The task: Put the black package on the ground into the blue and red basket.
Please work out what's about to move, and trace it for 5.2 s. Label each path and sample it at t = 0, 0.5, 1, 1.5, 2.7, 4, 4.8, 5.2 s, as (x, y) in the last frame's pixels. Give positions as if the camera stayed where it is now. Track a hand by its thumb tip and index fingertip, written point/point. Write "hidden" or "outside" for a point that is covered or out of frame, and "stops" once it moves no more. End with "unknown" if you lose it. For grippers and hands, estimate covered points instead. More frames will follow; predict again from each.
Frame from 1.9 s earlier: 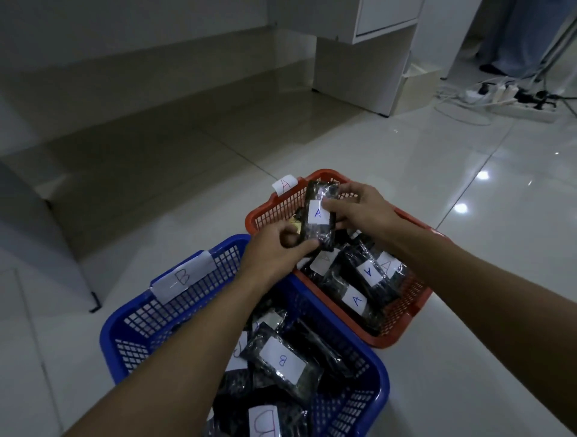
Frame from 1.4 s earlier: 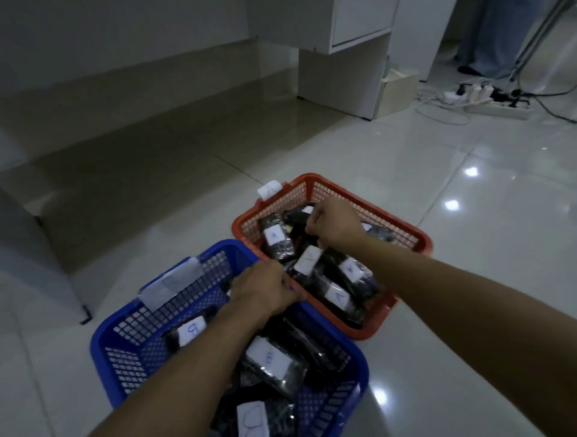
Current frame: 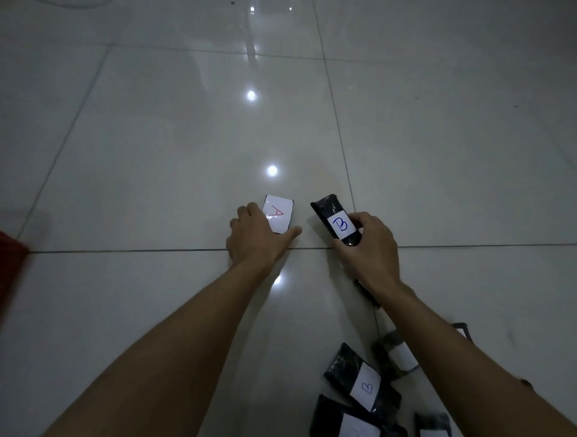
black package with wide red A label: (278, 214) (159, 214) outside outside outside hidden hidden hidden
narrow black package with blue B label: (336, 221) (257, 203) outside outside outside stops
dark glossy package with white label band: (361, 381) (361, 381) (361, 381) (361, 381) (361, 381) (361, 381) (307, 341) (228, 327)
flat black rectangular package with B label: (352, 423) (352, 423) (352, 423) (352, 423) (352, 423) (352, 423) (352, 423) (307, 380)
left hand: (296, 227)/(257, 213) (157, 235)/(140, 208) outside outside outside (346, 398)/(326, 341) (316, 346)/(313, 322) (230, 328)/(237, 310)
right hand: (336, 239)/(345, 220) (238, 231)/(249, 202) outside outside outside (376, 380)/(381, 369) (337, 422)/(350, 391) (301, 400)/(307, 372)

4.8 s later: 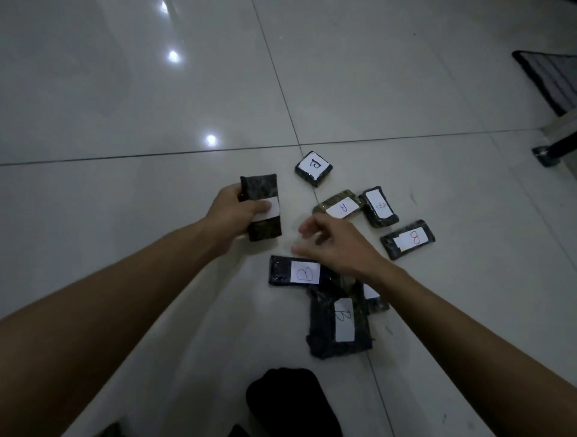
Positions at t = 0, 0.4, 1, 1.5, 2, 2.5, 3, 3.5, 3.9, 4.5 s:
dark glossy package with white label band: (261, 207) (191, 190) outside hidden outside outside hidden hidden hidden hidden
flat black rectangular package with B label: (302, 272) (262, 247) outside outside outside hidden hidden hidden hidden hidden
left hand: (269, 204)/(265, 191) (193, 187)/(196, 176) outside unknown
right hand: (291, 249)/(300, 234) (262, 247)/(265, 229) outside outside outside outside outside (302, 127)/(302, 123) (381, 197)/(385, 187) (369, 213)/(380, 187)

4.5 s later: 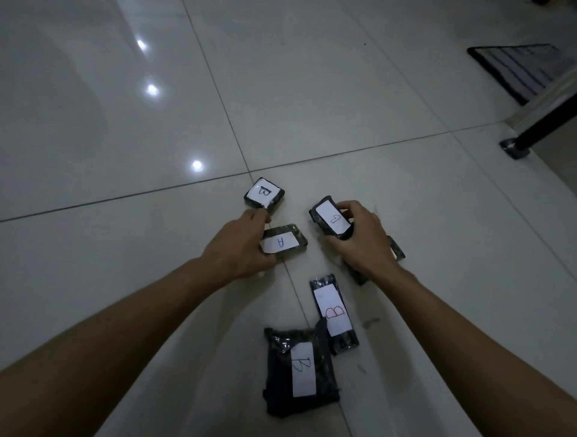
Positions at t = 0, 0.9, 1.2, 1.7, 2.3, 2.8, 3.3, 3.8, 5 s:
olive-black package with A label: (282, 241) outside hidden hidden hidden hidden outside outside outside
small black package with thin B label: (331, 217) outside outside hidden outside outside stops
left hand: (284, 256)/(271, 217) outside outside unknown
right hand: (326, 237)/(335, 207) outside outside outside outside outside outside outside (318, 292)/(331, 281)

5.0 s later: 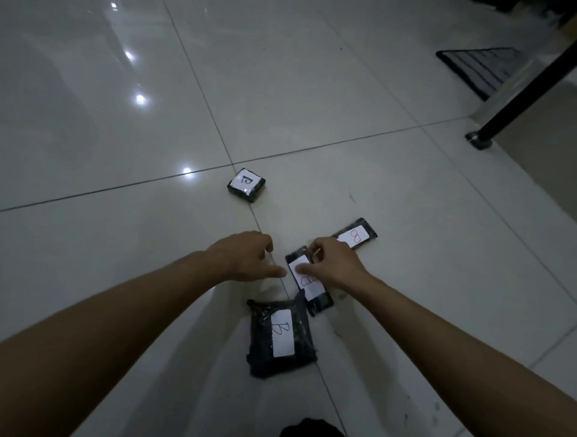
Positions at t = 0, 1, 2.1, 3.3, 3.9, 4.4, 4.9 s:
long black package with red B label: (308, 280) (270, 227) outside hidden hidden hidden hidden
slim black package with red B label: (354, 236) (332, 222) outside hidden hidden hidden hidden
small square black package with B label: (246, 184) (246, 184) hidden hidden hidden (246, 178) (251, 207)
large black pouch with B label: (280, 335) (280, 335) (280, 335) (280, 335) (280, 335) (280, 335) (261, 323)
left hand: (288, 271)/(273, 248) (262, 237)/(262, 233) outside unknown
right hand: (296, 267)/(309, 257) (344, 238)/(345, 219) outside outside (196, 172)/(199, 157) (260, 277)/(296, 257) (258, 314)/(276, 293)

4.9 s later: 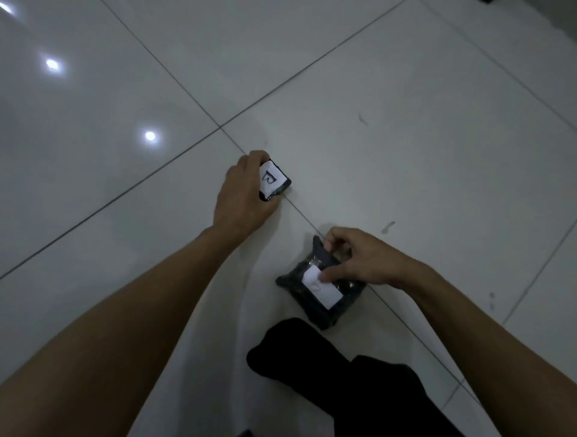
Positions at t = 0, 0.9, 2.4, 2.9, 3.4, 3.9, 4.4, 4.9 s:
small square black package with B label: (272, 179) outside hidden hidden hidden hidden hidden hidden
large black pouch with B label: (320, 285) outside outside stops
flat black package with dark B label: hidden hidden outside outside outside (245, 389) outside outside
left hand: (277, 196)/(269, 165) outside outside outside/(236, 396) outside (170, 431)/(150, 422) outside unknown
right hand: (318, 280)/(326, 254) outside outside outside outside/(286, 428) outside/(219, 387) outside outside

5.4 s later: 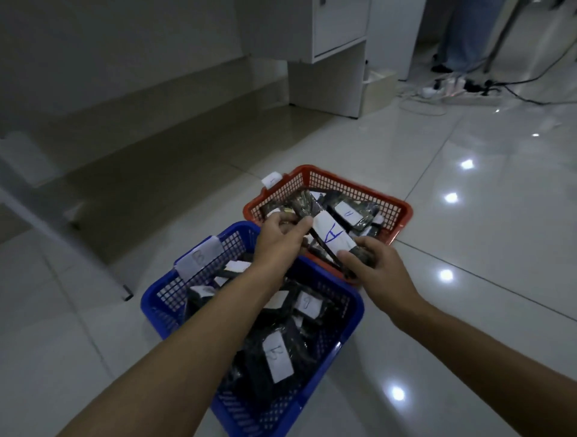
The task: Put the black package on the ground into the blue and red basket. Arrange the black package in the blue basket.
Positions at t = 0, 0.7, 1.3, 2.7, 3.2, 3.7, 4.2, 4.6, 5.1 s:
slim black package with red B label: (236, 268) (236, 268) (236, 268) (236, 268) (236, 268) (236, 268) (226, 265) (227, 268) (265, 281)
small square black package with B label: hidden (213, 288) hidden hidden hidden hidden hidden (196, 291) (200, 290)
long dark package with blue A label: (330, 233) (327, 219) hidden (319, 221) stops
shiny black package with blue B label: outside outside outside (302, 333) (260, 286) (248, 316) stops
left hand: (310, 218)/(302, 218) (346, 265)/(331, 254) outside (301, 327)/(291, 306) (214, 270)/(215, 267) (218, 255)/(230, 256) (201, 281)/(203, 278) (210, 291)/(192, 280) (213, 312)/(217, 313)
right hand: (339, 249)/(341, 244) (349, 222)/(357, 215) outside (338, 303)/(337, 309) (264, 293)/(275, 286) (233, 281)/(239, 279) (221, 273)/(229, 254) (237, 276)/(223, 256) (281, 305)/(260, 272)

